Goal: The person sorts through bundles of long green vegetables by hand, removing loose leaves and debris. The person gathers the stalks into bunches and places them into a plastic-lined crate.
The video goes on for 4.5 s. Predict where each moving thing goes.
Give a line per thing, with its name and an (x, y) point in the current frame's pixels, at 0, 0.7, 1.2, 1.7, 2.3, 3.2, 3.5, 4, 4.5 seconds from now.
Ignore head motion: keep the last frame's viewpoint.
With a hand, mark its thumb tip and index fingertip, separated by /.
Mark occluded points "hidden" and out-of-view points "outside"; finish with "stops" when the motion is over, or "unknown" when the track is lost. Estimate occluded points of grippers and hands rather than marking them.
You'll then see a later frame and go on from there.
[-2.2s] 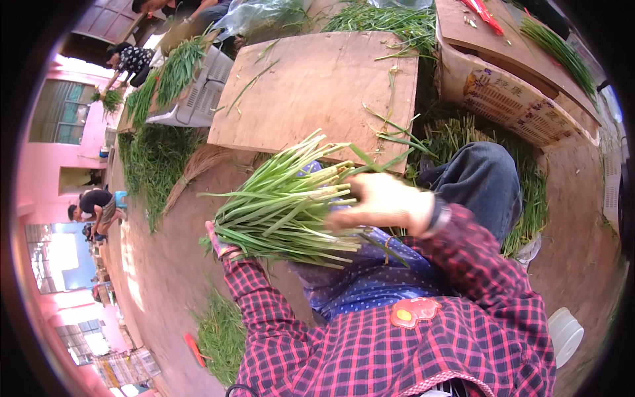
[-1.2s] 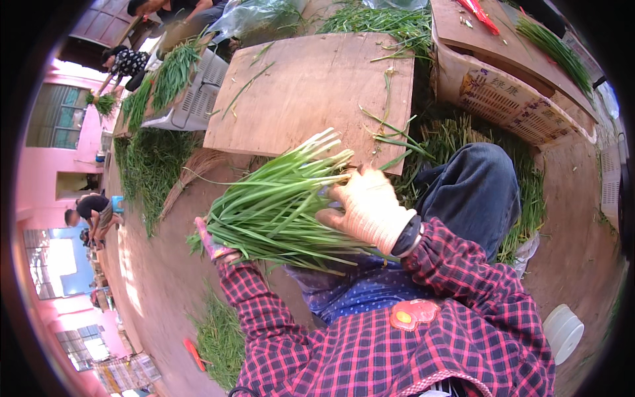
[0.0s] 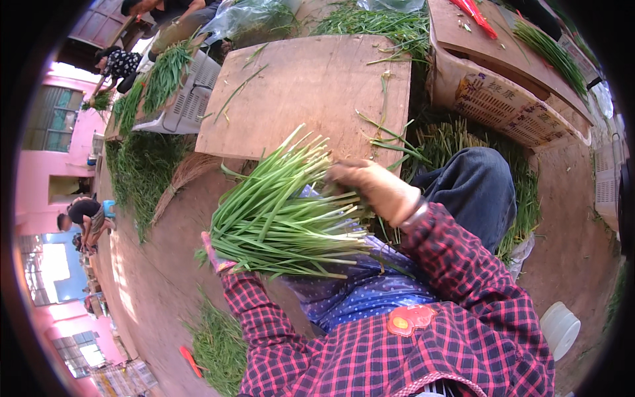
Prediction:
bunch of trimmed green chives: (278, 218) (285, 218) (281, 215) (283, 214) (283, 210) (278, 216) (275, 218) (246, 180) (244, 165)
left hand: (203, 233)/(220, 216) (219, 235)/(229, 219) (219, 234)/(232, 218) (219, 237)/(232, 221) (219, 242)/(233, 224) (204, 229)/(220, 211) (197, 228)/(211, 218) (128, 148)/(162, 158) (109, 156)/(136, 152)
right hand: (333, 172)/(326, 179) (382, 225)/(376, 218) (321, 194)/(307, 192) (363, 234)/(360, 186) (340, 194)/(339, 192) (336, 207)/(331, 207) (440, 218)/(436, 220) (315, 141)/(318, 93) (428, 182)/(414, 197)

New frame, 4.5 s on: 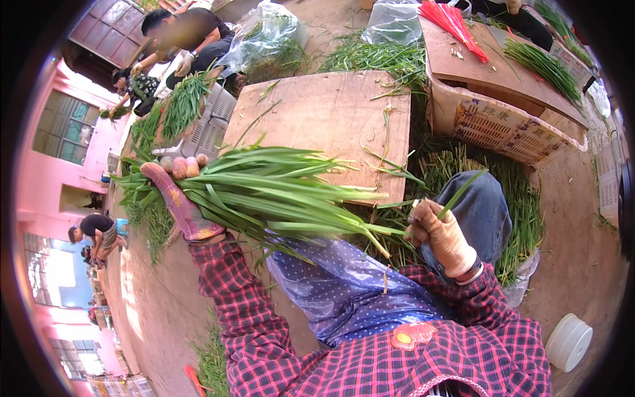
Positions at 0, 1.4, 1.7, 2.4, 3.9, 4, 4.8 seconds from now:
bunch of trimmed green chives: (263, 192) (263, 184) (242, 185) (222, 185) (235, 165) (236, 158) (278, 174)
left hand: (143, 173)/(169, 172) (138, 134)/(158, 159) (123, 141)/(143, 160) (109, 155)/(130, 176) (124, 140)/(148, 150) (123, 136)/(148, 145) (172, 131)/(200, 137)
right hand: (423, 205)/(412, 219) (393, 240)/(390, 251) (402, 276)/(408, 278) (325, 195)/(327, 184) (351, 227)/(351, 216) (334, 212)/(338, 209) (371, 297)/(355, 283)

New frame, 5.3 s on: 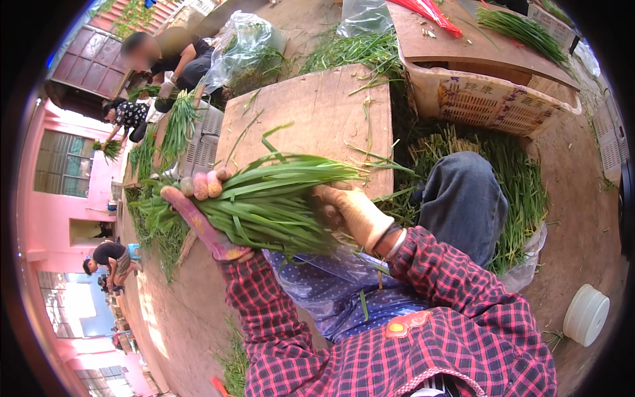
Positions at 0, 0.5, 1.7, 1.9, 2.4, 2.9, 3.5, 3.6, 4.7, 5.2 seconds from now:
bunch of trimmed green chives: (263, 203) (265, 237) (274, 280) (273, 265) (256, 201) (226, 140) (262, 99) (264, 105) (253, 109) (262, 103)
left hand: (164, 196)/(192, 199) (170, 254)/(194, 254) (157, 253)/(183, 271) (153, 230)/(173, 248) (128, 181)/(146, 199) (136, 101)/(156, 103) (170, 49)/(194, 56) (171, 57)/(200, 64) (146, 71)/(167, 64) (147, 64)/(168, 57)
right hand: (313, 192)/(314, 205) (359, 235)/(356, 227) (319, 270)/(303, 271) (328, 261)/(317, 265) (376, 207)/(373, 226) (381, 213)/(374, 224) (322, 147)/(327, 154) (343, 157)/(353, 161) (362, 214)/(368, 211) (323, 181)/(290, 186)

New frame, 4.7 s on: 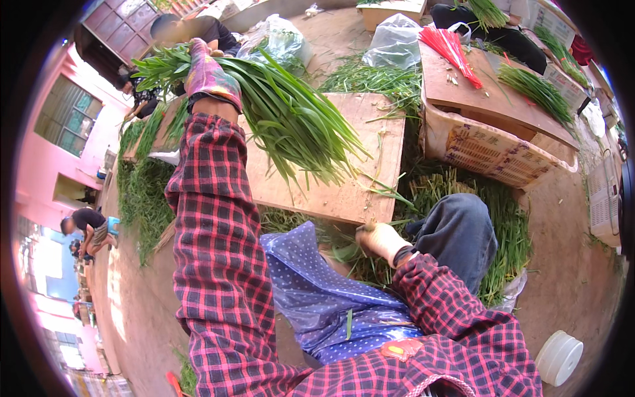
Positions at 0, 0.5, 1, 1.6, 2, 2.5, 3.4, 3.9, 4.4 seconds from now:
bunch of trimmed green chives: (281, 111) (293, 108) (284, 250) (316, 291) (325, 297) (338, 296) (348, 289) (340, 297) (337, 299)
left hand: (191, 41)/(212, 42) (197, 33)/(217, 35) (206, 280)/(221, 280) (275, 373)/(289, 348) (324, 262)/(290, 236) (336, 272)/(329, 252) (365, 302)/(369, 274) (352, 320)/(355, 293) (349, 310)/(341, 283)
right hand: (357, 236)/(363, 235) (336, 195)/(300, 193) (337, 241)/(330, 214) (346, 220)/(325, 228) (351, 218)/(321, 227) (363, 218)/(335, 210) (363, 212)/(336, 220) (348, 182)/(343, 188) (330, 239)/(333, 218)

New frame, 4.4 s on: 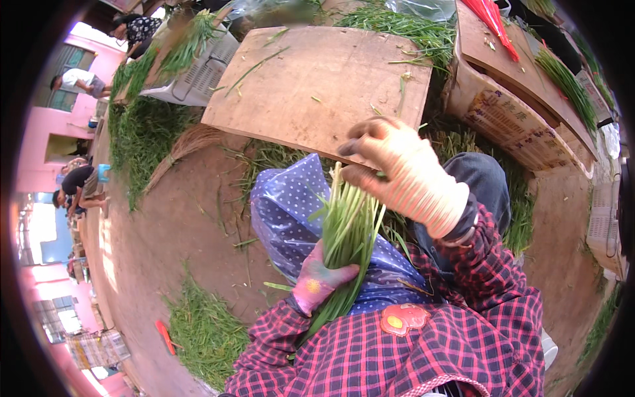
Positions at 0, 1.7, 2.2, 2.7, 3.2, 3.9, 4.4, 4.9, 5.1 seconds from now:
bunch of trimmed green chives: (344, 253) (336, 247) (297, 220) (357, 125) (515, 77) (527, 66) (529, 88) stops
left hand: (357, 268)/(350, 235) (351, 278)/(353, 248) (309, 247)/(317, 230) (357, 124)/(381, 115) (500, 98)/(478, 66) (447, 111)/(444, 102) (478, 156)/(474, 146) (462, 165)/(457, 156) (474, 176)/(468, 166)
right hand: (354, 185)/(359, 160) (339, 169)/(329, 164) (386, 132)/(370, 135) (366, 215)/(386, 129) (514, 119)/(514, 81) (527, 85)/(537, 73) (473, 191)/(487, 189) (503, 226)/(513, 225) (512, 258)/(521, 257)

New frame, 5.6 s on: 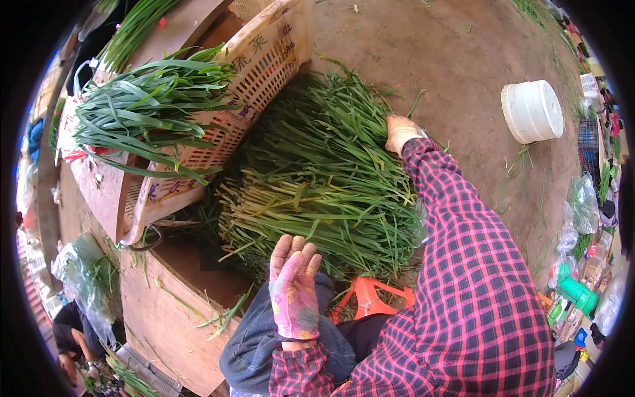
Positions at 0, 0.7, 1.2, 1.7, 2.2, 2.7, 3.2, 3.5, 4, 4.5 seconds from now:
bunch of untrimmed leafy chives: (332, 121) (335, 120) (295, 186) (290, 196) (293, 202) (300, 212) (313, 237) (275, 296) (224, 337) (221, 335)
left hand: (291, 259)/(287, 236) (310, 248)/(309, 227) (334, 219)/(351, 214) (328, 225)/(336, 222) (338, 229)/(340, 217) (345, 250)/(351, 242) (367, 292)/(374, 290) (334, 386)/(347, 372) (261, 365)/(252, 347) (262, 366)/(257, 347)
right hand: (390, 145)/(393, 124) (384, 142)/(387, 125) (349, 223)/(356, 222) (348, 194)/(359, 187) (336, 216)/(336, 208) (333, 212)/(337, 199) (348, 167)/(325, 169) (369, 122)/(368, 125) (228, 295)/(212, 267) (292, 367)/(284, 349)

